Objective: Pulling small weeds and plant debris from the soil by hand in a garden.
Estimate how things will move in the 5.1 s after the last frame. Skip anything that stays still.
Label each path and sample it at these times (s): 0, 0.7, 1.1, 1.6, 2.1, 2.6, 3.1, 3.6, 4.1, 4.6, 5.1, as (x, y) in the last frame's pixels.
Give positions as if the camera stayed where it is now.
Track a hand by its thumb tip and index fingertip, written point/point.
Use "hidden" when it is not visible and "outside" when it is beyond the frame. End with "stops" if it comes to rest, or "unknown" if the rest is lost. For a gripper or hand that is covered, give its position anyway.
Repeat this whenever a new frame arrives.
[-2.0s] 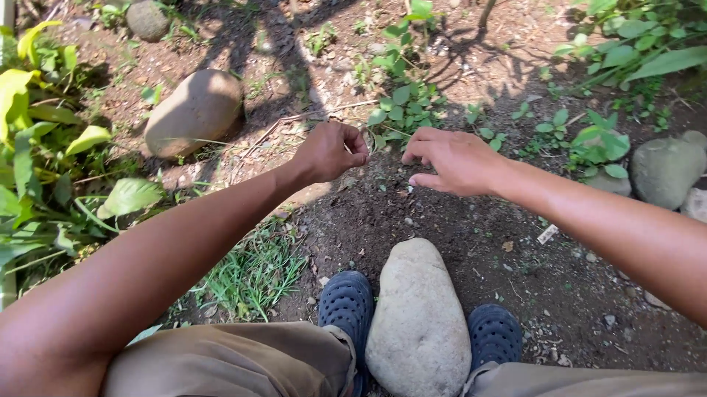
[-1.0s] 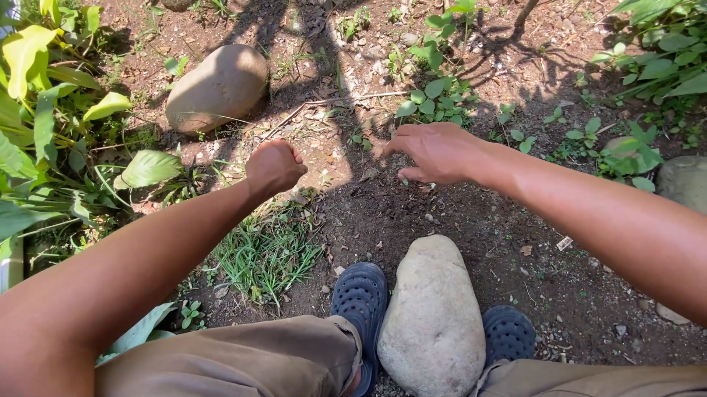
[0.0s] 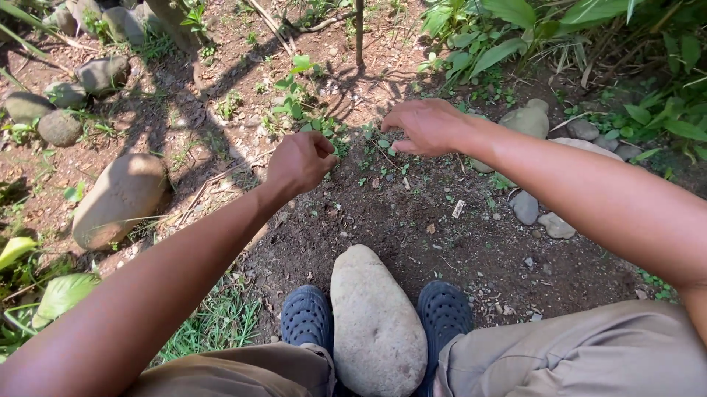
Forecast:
small pale-leaved weed: hidden (329, 169) (329, 169) (323, 162) (318, 171) (330, 167) (341, 188) (350, 175) (347, 173) (338, 163) (321, 156)
left hand: (339, 167)/(335, 159) (347, 200)/(345, 200) (339, 189)/(332, 188) (331, 175)/(326, 177) (324, 183)/(323, 188) (342, 170)/(343, 176) (352, 191)/(352, 194) (357, 176)/(354, 174) (357, 174)/(354, 178) (343, 157)/(341, 158) (329, 153)/(327, 160)
right hand: (390, 144)/(388, 132) (380, 172)/(378, 169) (359, 180)/(358, 175) (361, 179)/(359, 176) (362, 175)/(359, 174) (371, 167)/(365, 153) (363, 199)/(358, 191) (354, 187)/(349, 188) (357, 183)/(350, 182) (349, 176)/(344, 171) (355, 182)/(351, 177)

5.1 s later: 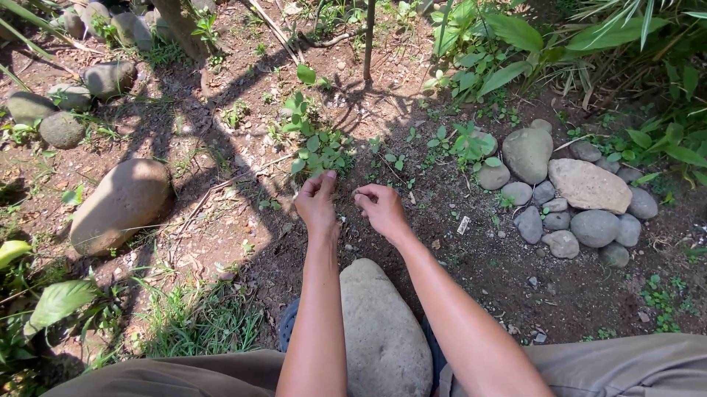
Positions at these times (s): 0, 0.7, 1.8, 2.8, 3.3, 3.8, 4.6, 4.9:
small pale-leaved weed: (329, 173) (334, 176) (342, 180) (345, 185) (326, 192) (256, 245) hidden hidden
left hand: (336, 169)/(334, 176) (341, 175)/(338, 180) (352, 178)/(349, 181) (355, 178)/(350, 182) (334, 195)/(334, 198) (262, 252)/(261, 253) (190, 280)/(180, 283) (194, 272)/(187, 273)
right hand: (360, 199)/(356, 193) (353, 195)/(357, 197) (357, 192)/(356, 189) (355, 198)/(353, 193) (339, 203)/(335, 198) (291, 237)/(289, 232) (279, 249)/(277, 245) (283, 248)/(279, 244)

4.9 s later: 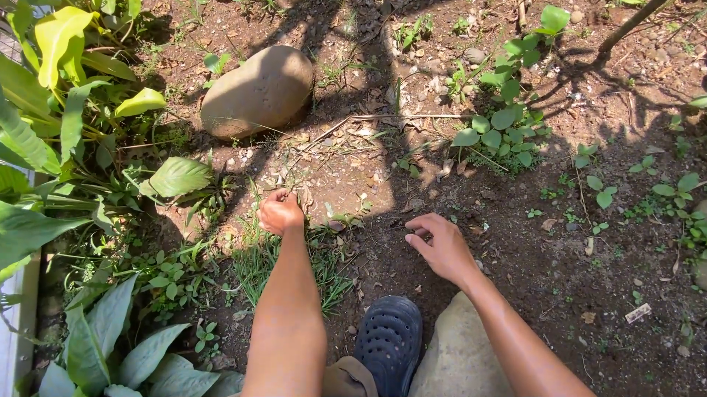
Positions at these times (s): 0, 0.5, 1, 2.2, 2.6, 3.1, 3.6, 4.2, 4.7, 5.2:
thin grass tuft: (276, 190) (275, 190) (271, 157) (483, 231) (516, 225) (506, 223) (329, 209) hidden hidden hidden
left hand: (293, 196)/(287, 193) (288, 201)/(283, 204) (286, 166)/(285, 172) (463, 228)/(461, 227) (484, 227)/(477, 219) (477, 225)/(473, 219) (329, 218)/(326, 217) (377, 227)/(372, 204) (345, 248)/(338, 257) (396, 210)/(388, 208)
right hand: (412, 239)/(407, 229) (413, 236)/(407, 228) (415, 233)/(409, 222) (465, 226)/(464, 224) (483, 217)/(482, 216) (477, 219)/(477, 216) (465, 232)/(466, 222) (447, 245)/(443, 233) (446, 244)/(443, 232) (444, 230)/(443, 213)

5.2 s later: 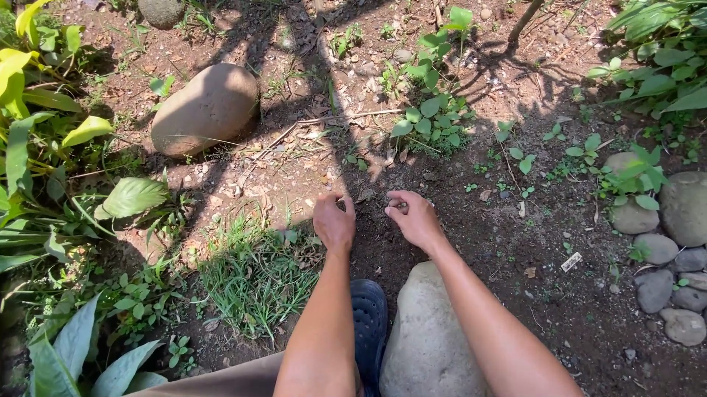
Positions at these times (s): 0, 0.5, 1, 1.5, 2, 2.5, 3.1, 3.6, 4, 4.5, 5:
small green seedling: (355, 161) (353, 159) (350, 150) (418, 174) (444, 191) (446, 184) (417, 202) (446, 199) (444, 203) (432, 201) (354, 216)
left hand: (349, 202)/(342, 202) (364, 174)/(351, 168) (354, 160)/(348, 162) (425, 177)/(426, 183) (446, 188)/(446, 197) (447, 184)/(444, 188) (414, 200)/(415, 204) (444, 198)/(445, 202) (446, 194)/(447, 199) (434, 200)/(428, 200) (356, 220)/(352, 221)
right hand: (390, 212)/(389, 197) (391, 193)/(389, 182) (402, 189)/(398, 180) (436, 188)/(440, 169) (456, 196)/(452, 187) (458, 202)/(466, 192) (425, 215)/(432, 215) (450, 205)/(452, 195) (452, 205)/(453, 194) (436, 203)/(439, 201) (383, 227)/(381, 215)

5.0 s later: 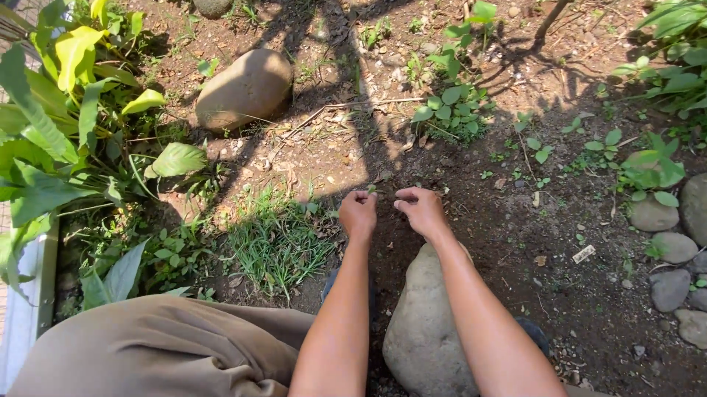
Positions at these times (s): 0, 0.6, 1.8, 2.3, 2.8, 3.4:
pile of pulled grass and weeds: (278, 240) (284, 236) (311, 224) (301, 236) (307, 235) (307, 235)
left hand: (373, 195)/(370, 197) (302, 227)/(286, 228) (301, 201)/(286, 203) (339, 207)/(339, 193) (392, 177)/(389, 169) (423, 139)/(415, 127)
right hand: (399, 204)/(397, 193) (356, 229)/(355, 207) (350, 234)/(341, 216) (395, 214)/(391, 204) (433, 196)/(434, 185) (448, 173)/(448, 165)

